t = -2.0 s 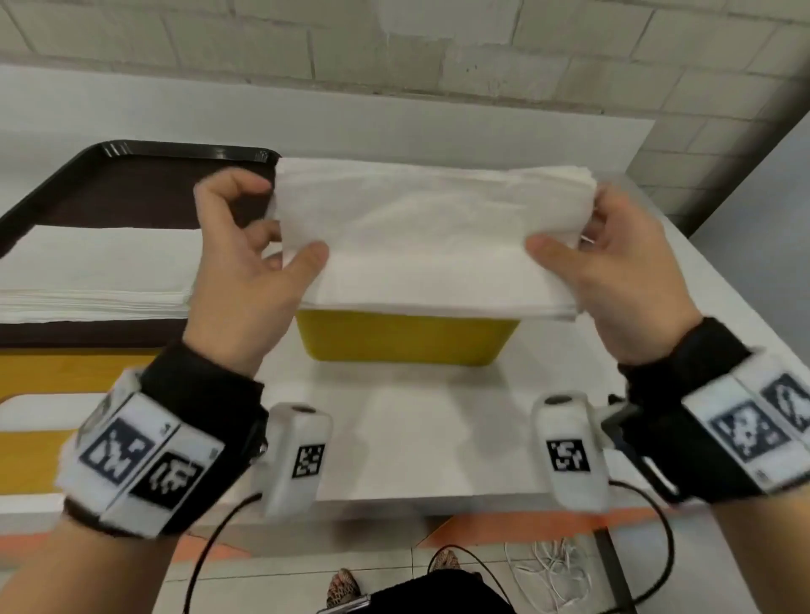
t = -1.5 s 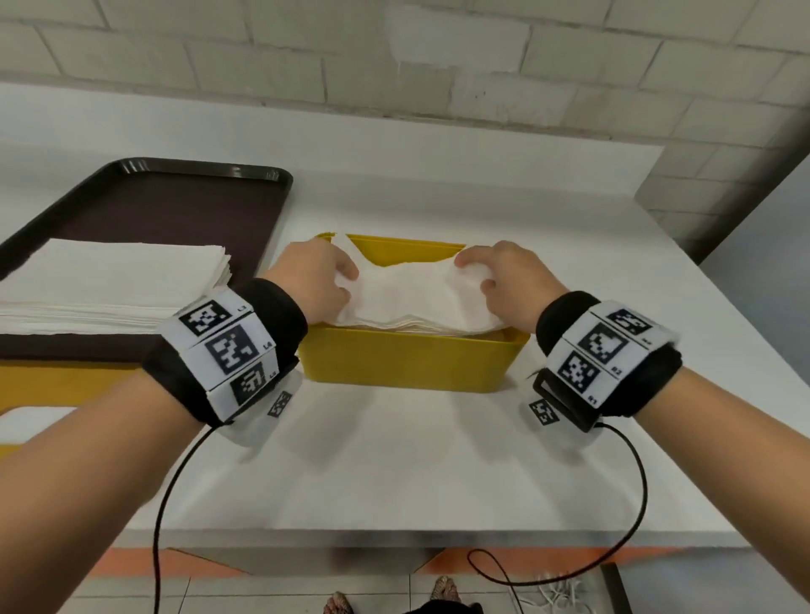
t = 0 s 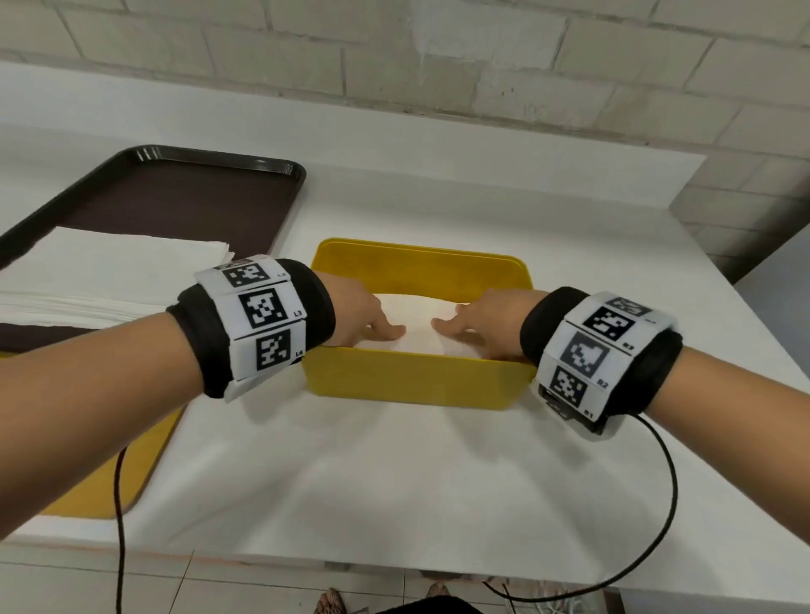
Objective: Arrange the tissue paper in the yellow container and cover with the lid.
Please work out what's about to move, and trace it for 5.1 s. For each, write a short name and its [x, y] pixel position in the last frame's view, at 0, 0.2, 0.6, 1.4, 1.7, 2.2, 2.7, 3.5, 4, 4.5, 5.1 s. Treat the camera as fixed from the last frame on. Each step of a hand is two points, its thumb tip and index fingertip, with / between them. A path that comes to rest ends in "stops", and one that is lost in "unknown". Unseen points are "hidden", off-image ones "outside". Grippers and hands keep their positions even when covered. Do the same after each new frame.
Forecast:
stack of white tissues: [108, 267] [108, 267] [108, 267] [108, 267] [108, 267] [112, 274] [107, 274] [40, 203] outside [75, 136] [349, 385]
left hand: [354, 322]/[410, 330] [353, 324]/[407, 335] [388, 330]/[364, 343] [21, 197]/[44, 215] [13, 253]/outside [49, 271]/[14, 255] [71, 274]/[29, 253] outside outside/[21, 205] outside [231, 458]/[282, 362]
right hand: [478, 342]/[427, 319] [475, 332]/[424, 319] [462, 338]/[424, 332] [161, 237]/[148, 249] [142, 272]/[171, 276] [174, 262]/[201, 257] [157, 251]/[195, 216] [73, 212]/[51, 142] [19, 155]/outside [130, 132]/[126, 56] [459, 362]/[467, 299]

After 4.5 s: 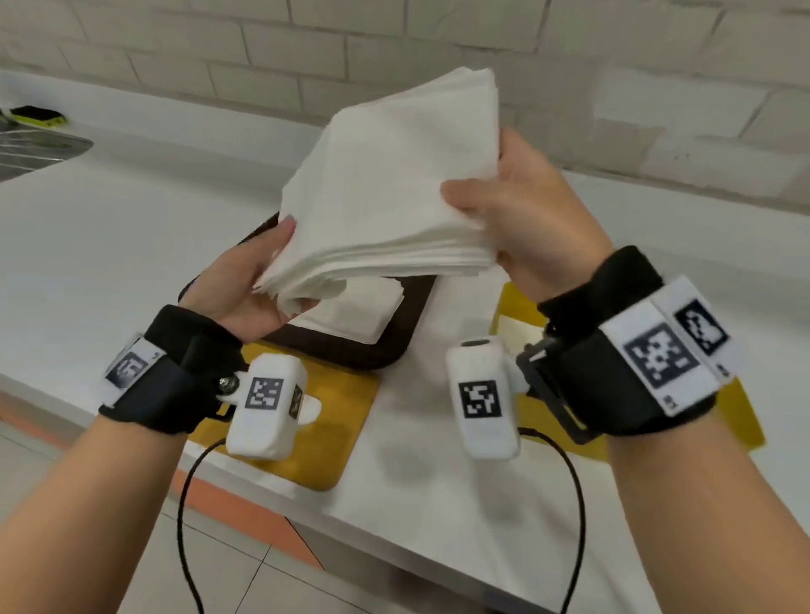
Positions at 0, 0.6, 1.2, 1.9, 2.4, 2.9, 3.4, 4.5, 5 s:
stack of white tissues: [390, 190] [605, 428] [623, 513] [610, 517] [594, 494] [594, 484] [602, 473] [616, 477] [608, 469]
left hand: [303, 215]/[327, 220] [512, 471]/[510, 392] [570, 536]/[576, 462] [536, 524]/[576, 478] [520, 486]/[536, 452] [535, 488]/[539, 465] [527, 464]/[537, 418] [534, 475]/[543, 427] [561, 469]/[561, 424]
right hand: [439, 192]/[440, 135] [733, 433]/[760, 375] [703, 548]/[751, 506] [617, 515]/[611, 487] [605, 504]/[595, 470] [608, 501]/[587, 465] [639, 495]/[618, 462] [642, 474]/[632, 442] [596, 460]/[593, 429]

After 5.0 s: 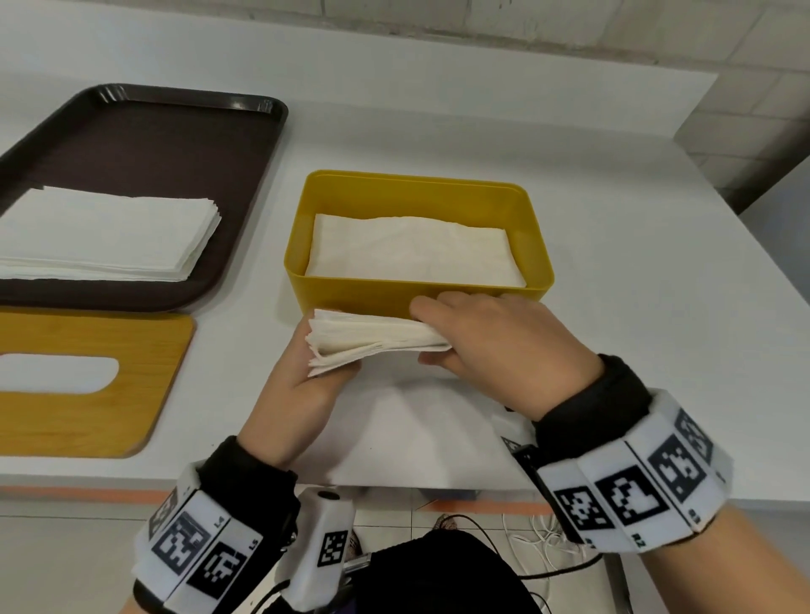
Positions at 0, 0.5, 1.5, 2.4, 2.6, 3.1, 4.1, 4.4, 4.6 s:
stack of white tissues: [420, 344] [428, 352] [425, 224] [417, 249] [414, 251] [415, 247] [407, 243] stops
stack of white tissues: [108, 232] [108, 232] [108, 232] [108, 232] [108, 232] [108, 232] [108, 232] [92, 234] [90, 229]
left hand: [370, 357]/[376, 313] [368, 358]/[370, 314] [348, 212]/[364, 193] [387, 272]/[403, 256] [398, 276]/[397, 281] [399, 264]/[389, 270] [11, 225]/outside [16, 238]/outside [14, 236]/[0, 231]
right hand: [402, 339]/[403, 309] [473, 345]/[459, 322] [525, 195]/[484, 199] [459, 282]/[423, 249] [455, 277]/[425, 264] [473, 274]/[425, 263] [132, 240]/[149, 233] [148, 228]/[184, 219] [138, 227]/[181, 204]

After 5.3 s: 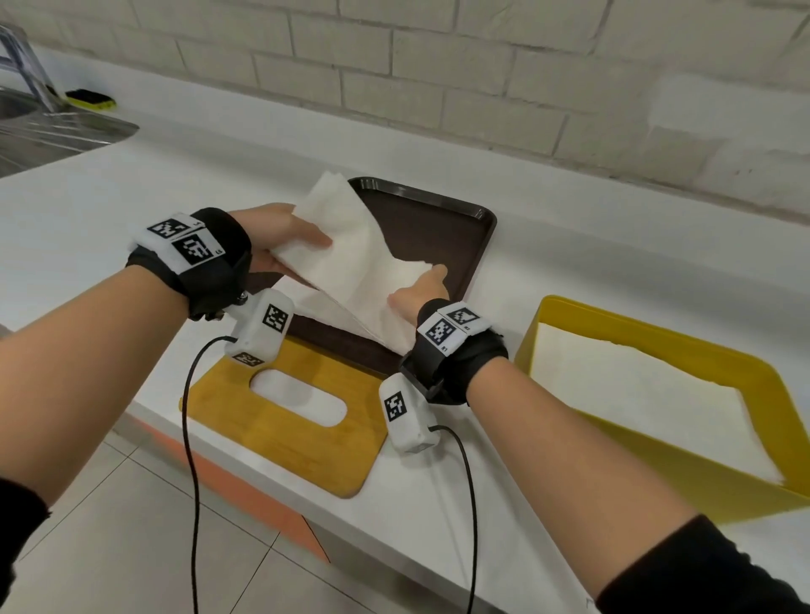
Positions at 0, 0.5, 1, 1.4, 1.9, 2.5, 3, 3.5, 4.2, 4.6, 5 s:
stack of white tissues: [354, 263] [367, 234] [475, 316] [607, 473] [647, 541] [660, 533] [654, 532] [651, 529] [645, 528] [662, 521] [693, 519]
left hand: [330, 247]/[337, 236] [335, 191]/[343, 175] [394, 297]/[392, 256] [527, 438]/[533, 381] [572, 505]/[586, 486] [593, 524]/[593, 454] [583, 529]/[581, 475] [562, 501]/[574, 459] [536, 490]/[557, 450] [551, 516]/[554, 441] [577, 486]/[576, 426]
right hand: [395, 298]/[427, 275] [381, 244]/[390, 230] [533, 301]/[527, 298] [699, 462]/[666, 430] [729, 569]/[675, 523] [677, 523]/[662, 482] [670, 513]/[638, 482] [681, 528]/[636, 481] [745, 551]/[724, 531] [769, 577]/outside [800, 566]/outside

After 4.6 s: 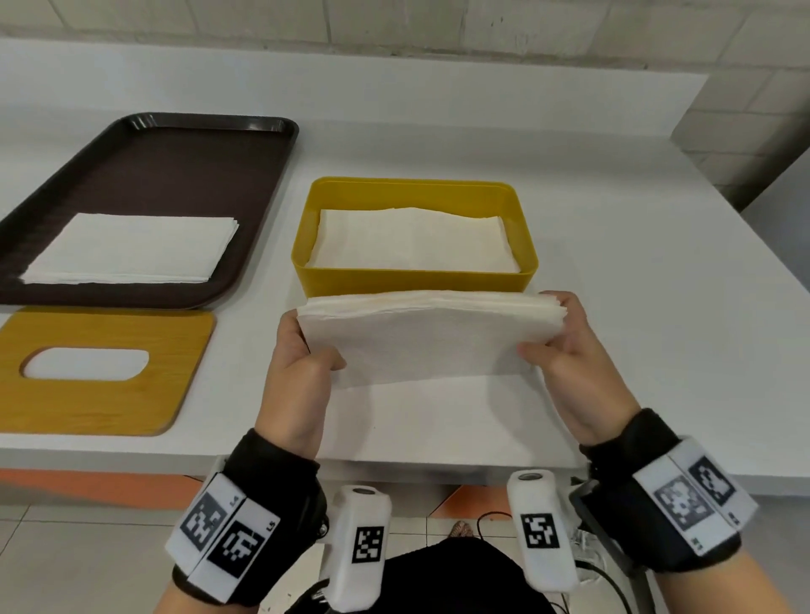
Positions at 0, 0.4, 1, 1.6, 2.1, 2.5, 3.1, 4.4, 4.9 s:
stack of white tissues: [430, 335] [440, 321] [441, 173] [422, 239] [423, 243] [405, 234] [410, 240] [410, 240] [407, 226]
wooden lid with oval slot: [84, 367] [84, 367] [84, 367] [84, 367] [84, 367] [84, 367] [84, 367] [90, 364] [311, 154]
left hand: [339, 367]/[339, 306] [341, 331]/[345, 285] [345, 171]/[345, 132] [348, 218]/[371, 183] [414, 251]/[381, 249] [383, 244]/[379, 265] [44, 308]/[58, 292] outside [270, 192]/[167, 17]
right hand: [517, 346]/[524, 306] [519, 326]/[522, 292] [544, 167]/[576, 104] [497, 232]/[478, 234] [455, 261]/[443, 265] [441, 245]/[432, 249] [172, 354]/[193, 303] [146, 475]/[153, 398] [352, 273]/[363, 209]

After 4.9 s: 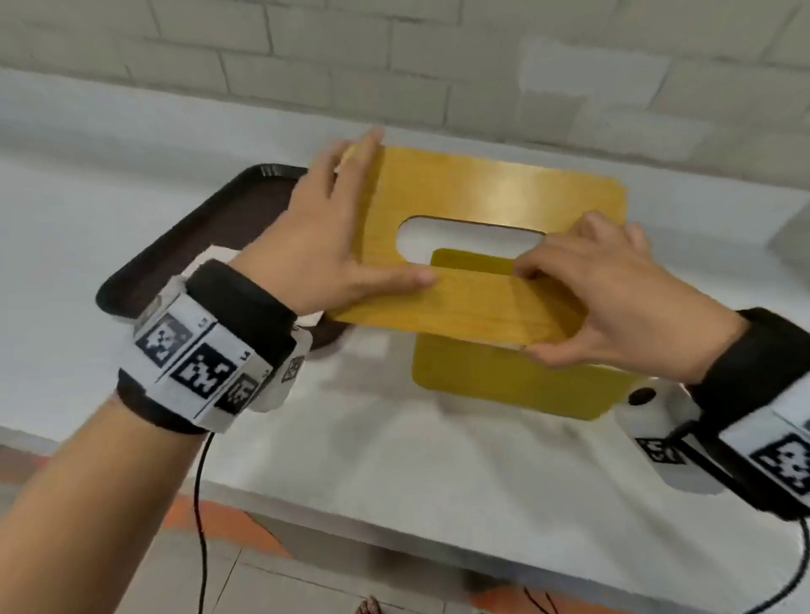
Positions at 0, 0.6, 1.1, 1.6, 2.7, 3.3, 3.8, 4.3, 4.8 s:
stack of white tissues: [533, 314] [533, 296] [615, 346] [628, 371] stops
wooden lid with oval slot: [471, 246] [522, 300] [587, 359] [599, 370] [600, 384] [606, 384] [588, 385] stops
yellow plastic container: [521, 348] [527, 345] [602, 394] [619, 398] [618, 418] stops
left hand: [450, 283]/[380, 126] [481, 347]/[467, 226] [544, 432]/[536, 271] [576, 443]/[547, 283] [616, 466]/[564, 324] [644, 448]/[560, 322] [617, 424]/[511, 357] stops
right hand: [506, 365]/[507, 299] [564, 362]/[549, 317] [685, 449]/[637, 395] [725, 473]/[671, 406] [678, 456]/[683, 403] [710, 422]/[622, 377] [607, 377]/[601, 376] [599, 373]/[612, 380] [627, 370]/[618, 390]

